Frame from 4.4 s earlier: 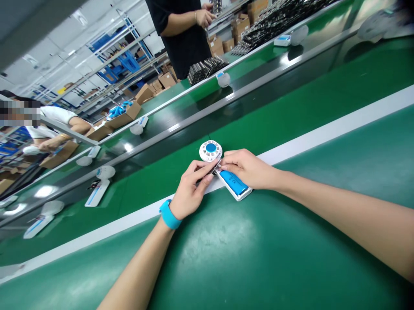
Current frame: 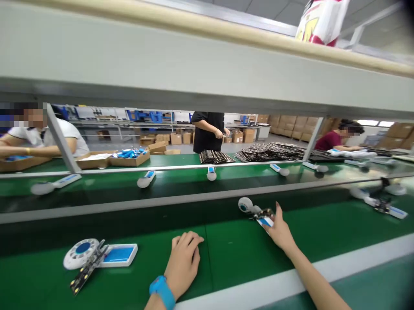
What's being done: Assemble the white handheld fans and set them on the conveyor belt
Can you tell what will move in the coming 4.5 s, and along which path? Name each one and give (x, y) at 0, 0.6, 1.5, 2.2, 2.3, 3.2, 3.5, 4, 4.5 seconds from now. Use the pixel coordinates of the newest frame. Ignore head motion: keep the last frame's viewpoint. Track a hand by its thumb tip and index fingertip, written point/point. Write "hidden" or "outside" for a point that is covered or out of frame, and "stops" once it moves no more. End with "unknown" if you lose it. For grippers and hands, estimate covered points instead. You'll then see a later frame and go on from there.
white handheld fan with blue battery: (256, 213) (248, 282) (244, 295) (248, 298) (247, 299) (257, 295) (259, 298) (261, 296) (265, 293)
left hand: (196, 245)/(205, 243) (245, 300)/(246, 275) (235, 300)/(234, 256) (242, 297)/(239, 252) (238, 297)/(238, 252) (246, 291)/(244, 295) (248, 288)/(247, 271) (244, 287)/(246, 268) (243, 287)/(247, 274)
right hand: (264, 221)/(276, 204) outside/(257, 279) outside/(251, 292) (249, 304)/(246, 304) (249, 301)/(246, 303) (249, 295)/(244, 298) (252, 289)/(246, 306) (249, 286)/(251, 307) (247, 282)/(253, 305)

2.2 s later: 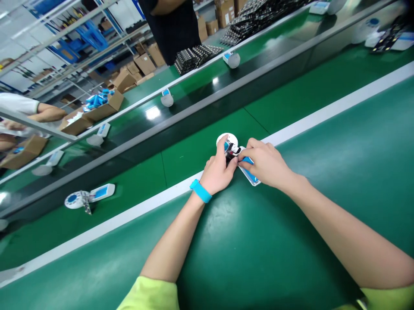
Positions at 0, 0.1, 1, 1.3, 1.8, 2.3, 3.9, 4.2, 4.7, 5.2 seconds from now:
white handheld fan with blue battery: (238, 158) (237, 159) (240, 156) (237, 156) (234, 156) (232, 155) (196, 136) (101, 187) stops
white handheld fan with blue battery: (383, 39) (383, 39) (383, 39) (383, 39) (383, 39) (383, 39) (264, 98) (239, 163) (222, 157) (233, 162)
left hand: (234, 160)/(228, 136) (231, 160)/(227, 136) (237, 156)/(237, 158) (235, 152)/(235, 144) (233, 153)/(236, 143) (232, 154)/(237, 147) (206, 145)/(210, 137) (240, 164)/(229, 141) (215, 159)/(223, 139) (229, 163)/(229, 138)
right hand: (240, 161)/(239, 162) (240, 160)/(239, 162) (241, 157)/(237, 160) (241, 153)/(239, 163) (239, 153)/(241, 162) (237, 151)/(242, 160) (262, 103)/(270, 94) (247, 154)/(247, 137) (238, 160)/(237, 144) (234, 162)/(229, 163)

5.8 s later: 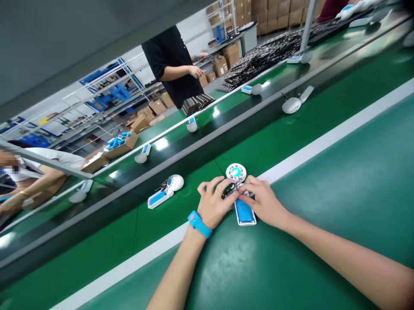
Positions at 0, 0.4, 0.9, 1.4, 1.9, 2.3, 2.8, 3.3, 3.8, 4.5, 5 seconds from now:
white handheld fan with blue battery: (241, 195) (239, 197) (242, 194) (244, 194) (246, 194) (245, 192) (200, 170) (181, 183) (146, 269) stops
white handheld fan with blue battery: (298, 102) (298, 102) (298, 102) (298, 102) (298, 102) (298, 102) (245, 132) (233, 158) (222, 287) outside outside
left hand: (233, 195)/(239, 193) (235, 194)/(235, 191) (232, 197)/(237, 191) (231, 198)/(239, 188) (231, 199)/(242, 187) (233, 198)/(243, 184) (214, 193)/(222, 179) (221, 191)/(225, 177) (237, 220)/(221, 197) (226, 238)/(226, 212) (238, 246)/(240, 221)
right hand: (240, 195)/(237, 197) (237, 196)/(237, 202) (239, 191)/(244, 201) (239, 191)/(245, 201) (241, 191)/(244, 199) (244, 188)/(243, 194) (250, 131)/(253, 124) (247, 147)/(245, 140) (245, 203)/(240, 193) (238, 230)/(235, 230) (240, 240)/(244, 247)

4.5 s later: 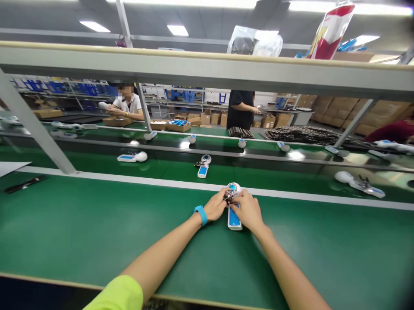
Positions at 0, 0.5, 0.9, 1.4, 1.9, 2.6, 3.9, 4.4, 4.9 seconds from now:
white handheld fan with blue battery: (234, 206) (238, 199) (243, 196) (247, 197) (246, 198) (241, 200) (202, 174) stops
white handheld fan with blue battery: (359, 184) (359, 184) (359, 184) (359, 184) (359, 184) (359, 184) hidden (235, 203) (234, 204)
left hand: (225, 204)/(233, 192) (235, 203)/(241, 197) (237, 202)/(242, 199) (238, 202)/(242, 199) (238, 202)/(240, 197) (236, 201)/(240, 198) (228, 207)/(228, 195) (226, 196)/(225, 187) (222, 200)/(230, 201)
right hand: (234, 205)/(231, 206) (236, 204)/(236, 210) (238, 204)/(238, 212) (239, 204)/(240, 213) (239, 205)/(240, 212) (241, 205)/(239, 210) unknown

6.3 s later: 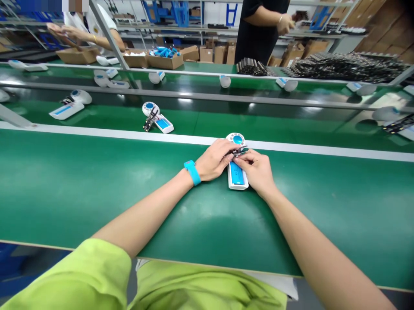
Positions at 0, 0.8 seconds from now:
left hand: (234, 156)/(242, 150) (232, 159)/(241, 159)

